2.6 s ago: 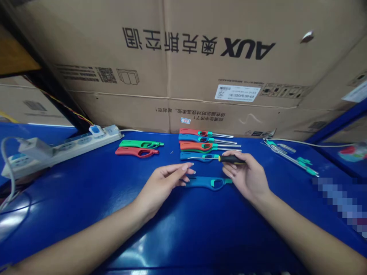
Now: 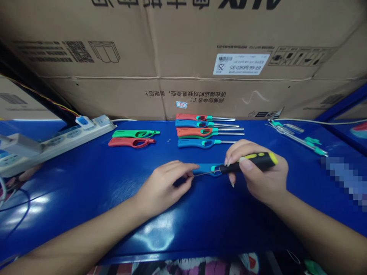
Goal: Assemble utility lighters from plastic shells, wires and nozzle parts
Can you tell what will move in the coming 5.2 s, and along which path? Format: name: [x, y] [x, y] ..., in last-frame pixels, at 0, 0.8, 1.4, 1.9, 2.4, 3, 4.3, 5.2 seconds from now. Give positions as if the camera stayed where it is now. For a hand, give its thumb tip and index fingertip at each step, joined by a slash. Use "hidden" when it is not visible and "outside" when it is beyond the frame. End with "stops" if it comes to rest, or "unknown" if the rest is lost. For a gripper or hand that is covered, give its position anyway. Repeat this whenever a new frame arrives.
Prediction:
black and yellow screwdriver: [238, 166] [224, 159] [218, 127] [222, 136] [218, 139] [213, 152] [211, 159] [209, 158]
blue utility lighter: [206, 169] [205, 169] [207, 175] [208, 174] [207, 171] [211, 177] [209, 178] [208, 179]
left hand: [193, 178]/[202, 169] [191, 179]/[200, 171] [192, 170]/[190, 164] [192, 170]/[193, 171] [189, 180]/[194, 161] [197, 188]/[201, 174] stops
right hand: [238, 159]/[230, 164] [218, 163]/[222, 142] [211, 127]/[225, 96] [215, 138]/[227, 112] [213, 139]/[224, 113] [204, 158]/[207, 132] [203, 167]/[203, 142] [201, 167]/[199, 140]

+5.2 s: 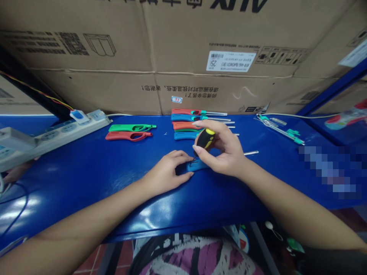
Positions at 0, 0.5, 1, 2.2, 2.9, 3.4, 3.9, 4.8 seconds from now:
black and yellow screwdriver: [202, 142] [200, 140] [200, 145] [204, 140] [211, 143] [204, 144] [209, 145] [203, 146]
blue utility lighter: [202, 164] [203, 164] [206, 165] [211, 166] [213, 166] [211, 167] stops
left hand: [193, 173]/[197, 162] [193, 173]/[197, 162] [195, 175]/[198, 162] [199, 177]/[201, 165] stops
right hand: [196, 151]/[194, 126] [197, 146]/[191, 123] [201, 142]/[191, 127] [201, 143]/[192, 125] [204, 145]/[196, 130] [209, 142]/[192, 129] [202, 151]/[195, 137] [207, 145]/[191, 132]

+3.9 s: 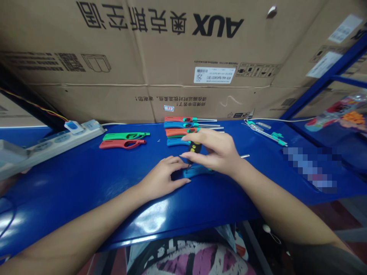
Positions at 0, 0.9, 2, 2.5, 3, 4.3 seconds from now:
right hand: [188, 155]/[181, 143] [192, 150]/[177, 138] [191, 148]/[177, 137] [188, 155]/[182, 143] [192, 151]/[178, 141] [178, 168]/[177, 162]

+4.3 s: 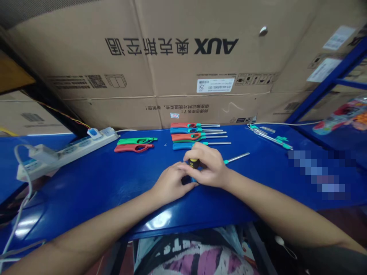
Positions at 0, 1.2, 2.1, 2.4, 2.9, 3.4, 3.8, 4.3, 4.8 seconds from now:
black and yellow screwdriver: [194, 163] [238, 136] stops
blue utility lighter: [198, 174] [191, 144] stops
green lighter shell half: [136, 141] [136, 141] [136, 141] [136, 141] [147, 139] [145, 124] [190, 168] [192, 157] [193, 160]
green lighter shell half: [136, 143] [136, 143] [136, 143] [136, 143] [147, 140] [145, 126] [189, 170] [191, 160] [187, 157]
left hand: [196, 183]/[196, 175] [180, 145]/[182, 140] [180, 148]/[178, 142] [180, 146]/[176, 141] [147, 141]/[145, 138] [149, 130]/[147, 127] [188, 176]/[188, 177] [180, 167]/[184, 156] [179, 165]/[181, 153]
right hand: [182, 166]/[181, 161] [233, 136]/[233, 137] [223, 139]/[224, 141] [224, 140]/[225, 140] [223, 134]/[224, 138] [220, 137]/[220, 141] [196, 179]/[190, 171] [204, 168]/[206, 165] [207, 157]/[210, 161]

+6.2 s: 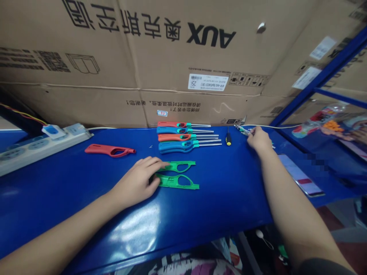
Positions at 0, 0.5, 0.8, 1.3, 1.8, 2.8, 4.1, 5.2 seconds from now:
green lighter shell half: [175, 182] [168, 178] [168, 177] [169, 177] [170, 178] [171, 179] stops
green lighter shell half: [174, 166] [167, 164] stops
metal nozzle tube with wires: [248, 134] [237, 119] [190, 147] [180, 166] [183, 171] [185, 175] stops
left hand: [156, 176]/[169, 167] [149, 176]/[164, 164] [161, 171]/[166, 157] [164, 169]/[167, 165] [163, 174]/[171, 171] [165, 177]/[172, 176] [165, 179]/[173, 177] [168, 177]/[174, 177]
right hand: [249, 136]/[249, 133] [236, 123]/[238, 122] [200, 151]/[199, 149] [191, 171]/[181, 169] [193, 176]/[191, 177] [196, 181]/[195, 183] stops

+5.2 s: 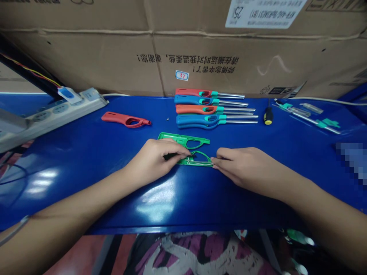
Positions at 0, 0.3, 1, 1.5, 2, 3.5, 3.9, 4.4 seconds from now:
green lighter shell half: [189, 160] [191, 161] [193, 164] [194, 162] [195, 163] [194, 161] [194, 154] [193, 153]
metal nozzle tube with wires: [211, 163] [212, 163] [216, 161] [215, 160] [215, 157] [217, 161] [225, 153] [228, 153]
left hand: [186, 155]/[193, 156] [181, 164]/[197, 158] [186, 170]/[200, 159] [188, 169]/[195, 158] [186, 173]/[194, 164] [185, 174]/[196, 170] [183, 165]/[194, 159] [181, 163]/[197, 159]
right hand: [219, 165]/[216, 168] [219, 165]/[220, 169] [208, 167]/[205, 163] [207, 164]/[204, 160] [208, 165]/[202, 162] [211, 167]/[208, 167] [230, 137]/[222, 136] [287, 112]/[287, 100]

